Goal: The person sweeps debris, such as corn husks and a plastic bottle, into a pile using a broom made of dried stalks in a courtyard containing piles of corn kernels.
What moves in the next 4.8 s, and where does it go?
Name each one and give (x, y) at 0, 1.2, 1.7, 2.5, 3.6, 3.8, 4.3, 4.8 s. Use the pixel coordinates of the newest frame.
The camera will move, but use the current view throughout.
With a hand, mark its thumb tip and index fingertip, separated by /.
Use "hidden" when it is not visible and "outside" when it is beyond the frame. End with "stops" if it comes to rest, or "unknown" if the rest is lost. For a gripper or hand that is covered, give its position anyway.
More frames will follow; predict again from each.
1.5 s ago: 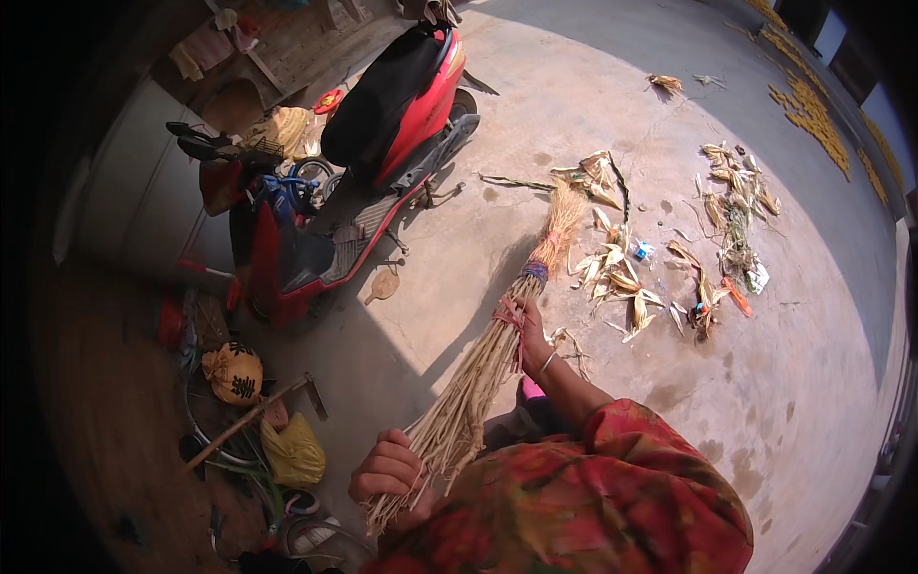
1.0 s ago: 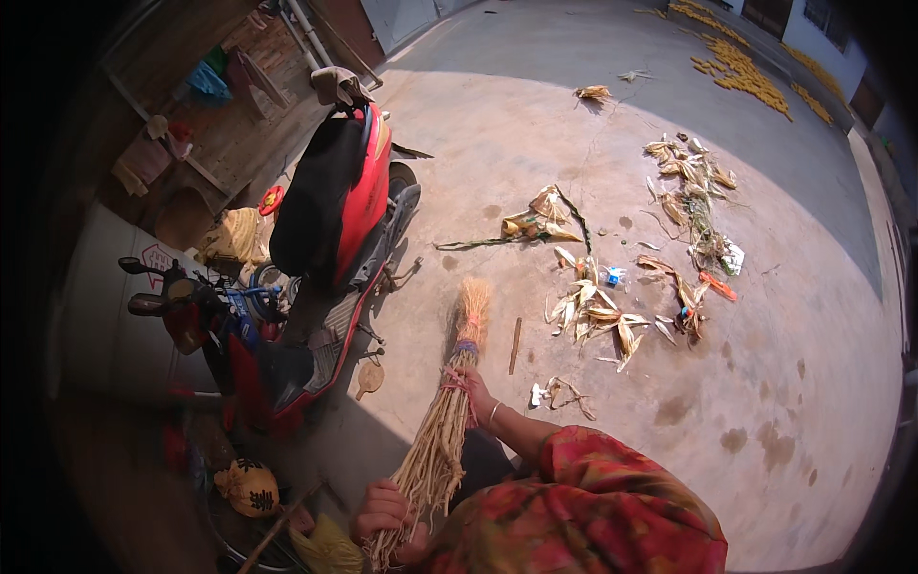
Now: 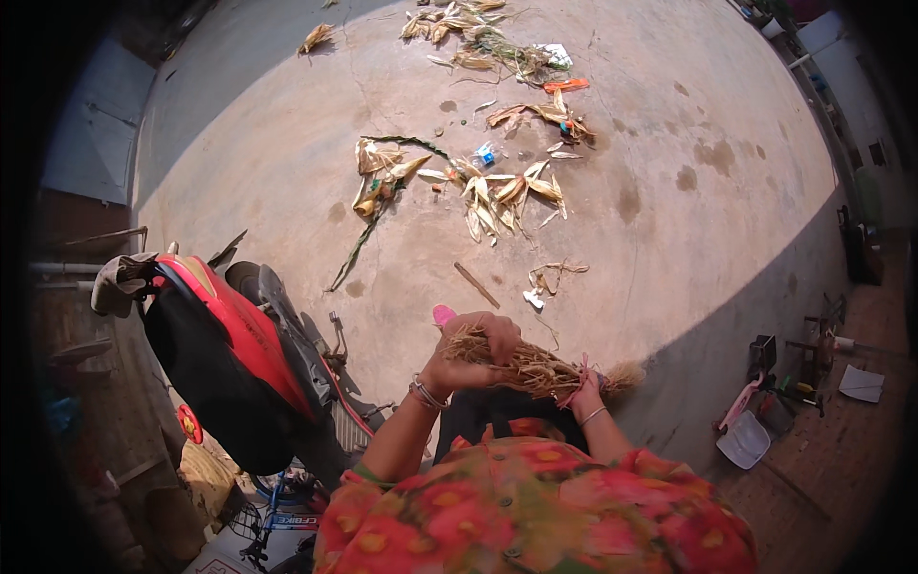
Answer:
dried stalk broom: (552, 376) (316, 266) (239, 224) (435, 221) (501, 66) (573, 100) (534, 56) outside
left hand: (504, 375)/(489, 357) (178, 244)/(169, 229) (133, 265)/(119, 266) (309, 186)/(288, 181) (395, 9)/(364, 11) (523, 18)/(503, 5) outside outside
right hand: (585, 355)/(570, 358) (400, 270)/(384, 267) (288, 216)/(277, 221) (512, 225)/(496, 223) (547, 99)/(529, 100) (616, 141)/(605, 136) (556, 93)/(546, 95) (446, 10)/(430, 18)

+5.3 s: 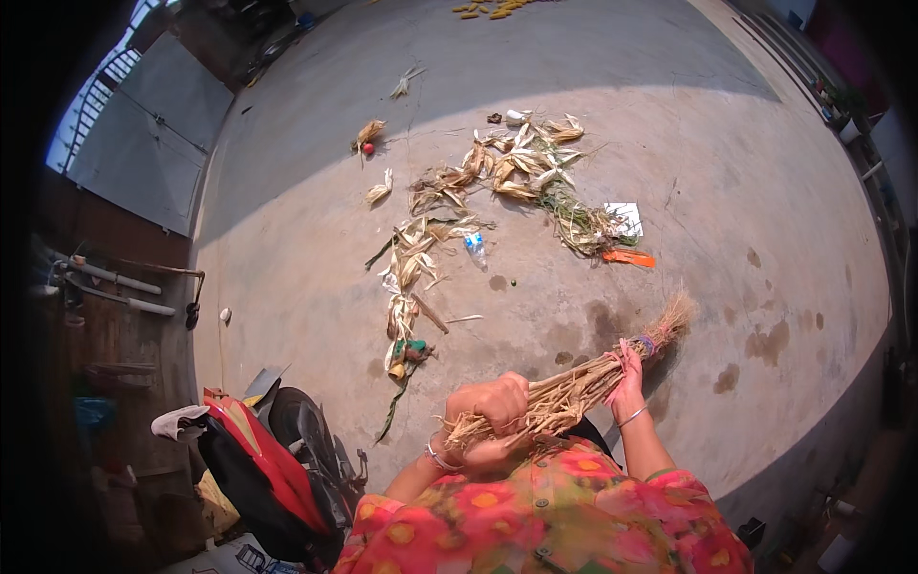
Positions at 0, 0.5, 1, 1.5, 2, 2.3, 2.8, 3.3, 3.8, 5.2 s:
dried stalk broom: (588, 380) (556, 331) (575, 285) (666, 252) (510, 142) (520, 118) (673, 141) (619, 85) (650, 75) (602, 28)
left hand: (526, 437)/(498, 431) (543, 414)/(516, 426) (505, 422)/(447, 421) (648, 220)/(640, 208) (516, 143)/(503, 139) (479, 107)/(449, 105) (658, 94)/(650, 87) (650, 56)/(643, 49) (652, 34)/(637, 31) outside
right hand: (631, 343)/(617, 346) (553, 302)/(545, 309) (580, 257)/(557, 265) (677, 260)/(666, 264) (503, 153)/(494, 161) (520, 134)/(506, 145) (689, 165)/(680, 165) (596, 108)/(589, 113) (653, 101)/(642, 102) (612, 51)/(604, 53)

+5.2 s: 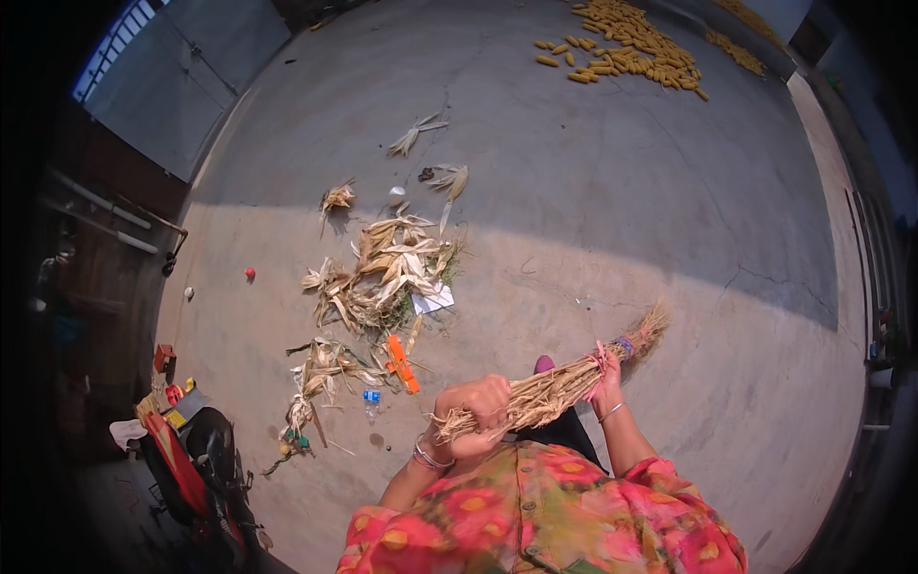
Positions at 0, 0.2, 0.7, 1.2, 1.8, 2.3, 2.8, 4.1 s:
dried stalk broom: (567, 385) (580, 363) (520, 297) (629, 264) (436, 153) (586, 128) (524, 85) (475, 25)
left hand: (502, 429)/(483, 425) (546, 400)/(531, 398) (492, 423)/(450, 439) (610, 245)/(598, 237) (383, 143)/(357, 155) (551, 88)/(539, 84) (521, 41)/(511, 40) outside
right hand: (610, 344)/(594, 344) (601, 337)/(586, 337) (513, 266)/(495, 283) (647, 260)/(636, 258) (448, 164)/(437, 175) (613, 143)/(606, 145) (519, 112)/(513, 118) (477, 55)/(472, 58)

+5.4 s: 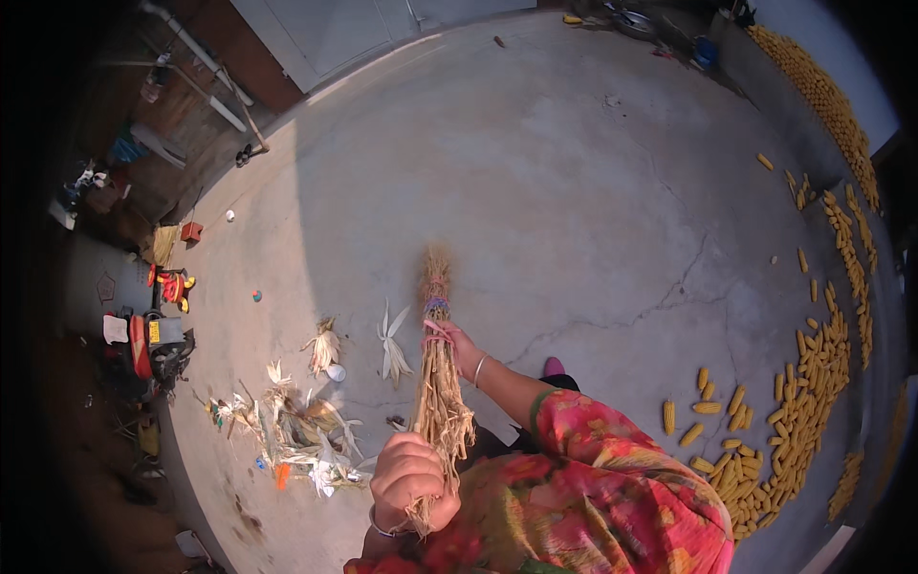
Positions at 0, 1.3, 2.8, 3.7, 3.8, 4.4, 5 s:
dried stalk broom: (439, 376) (425, 198) (209, 157) (230, 118) (230, 120) (186, 176) (161, 214)
left hand: (453, 478)/(438, 487) (319, 208)/(308, 199) (178, 155)/(175, 159) (198, 122)/(195, 126) (197, 124)/(194, 128) (163, 183)/(160, 186) (146, 218)/(144, 222)
right hand: (437, 319)/(432, 332) (495, 179)/(485, 177) (241, 148)/(236, 157) (263, 109)/(259, 117) (263, 111)/(258, 119) (208, 168)/(206, 172) (174, 214)/(174, 215)

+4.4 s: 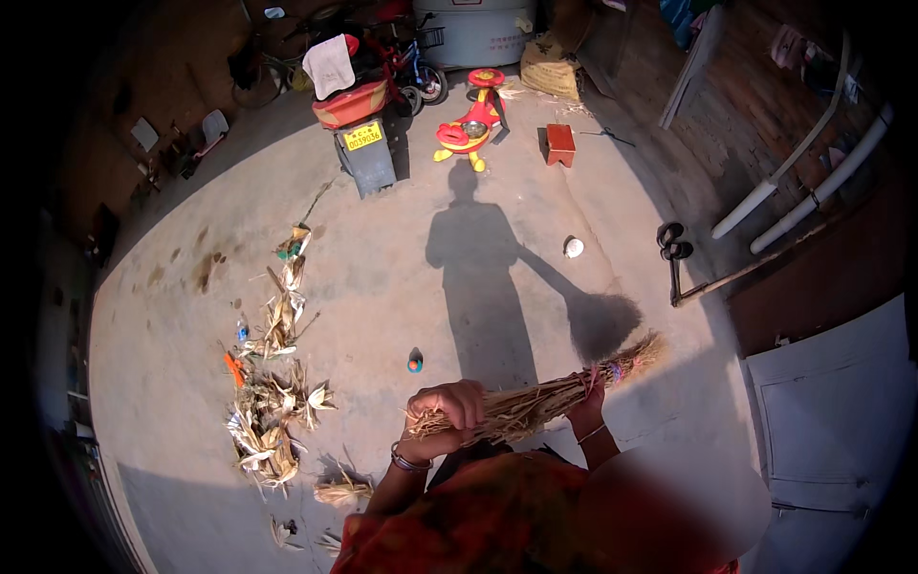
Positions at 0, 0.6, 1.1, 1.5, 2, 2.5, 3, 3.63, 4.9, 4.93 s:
dried stalk broom: (545, 399) (479, 221) (472, 131) (454, 84) (465, 52) (474, 32) (480, 16) (518, 32) (544, 60) (545, 62)
left hand: (473, 430)/(454, 428) (407, 243)/(388, 246) (418, 125)/(403, 136) (383, 94)/(372, 100) (407, 40)/(401, 44) (417, 25)/(413, 30) (460, 6)/(456, 11) (513, 18)/(512, 16) (553, 29)/(557, 34) (554, 34)/(559, 37)
right hand: (596, 370)/(583, 371) (514, 213)/(507, 220) (483, 141)/(478, 148) (479, 88)/(473, 93) (506, 67)/(500, 68) (498, 45)/(493, 46) (491, 26)/(489, 28) (515, 44)/(516, 45) (534, 83)/(534, 87) (534, 84)/(535, 87)

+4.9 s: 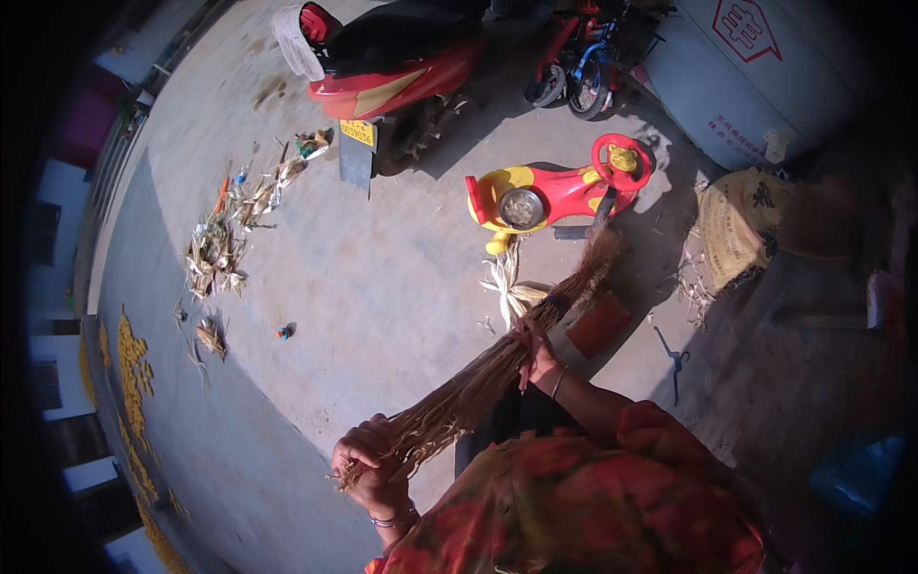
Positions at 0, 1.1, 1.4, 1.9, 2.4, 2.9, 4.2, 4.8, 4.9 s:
dried stalk broom: (491, 367) (289, 475) (257, 468) (264, 384) (174, 320) (168, 279) (177, 152) (141, 168) (146, 160)
left hand: (378, 451)/(375, 465) (245, 562)/(249, 559) (236, 561)/(238, 558) (188, 444)/(197, 446) (120, 388)/(129, 398) (114, 314)/(121, 322) (131, 154)/(133, 159) (93, 182)/(95, 187) (100, 182)/(103, 187)
right hand: (527, 318)/(512, 328) (325, 416)/(321, 428) (281, 397)/(282, 407) (325, 332)/(318, 341) (208, 288)/(211, 300) (213, 255)/(210, 262) (219, 148)/(216, 154) (166, 175)/(163, 183) (177, 155)/(173, 165)

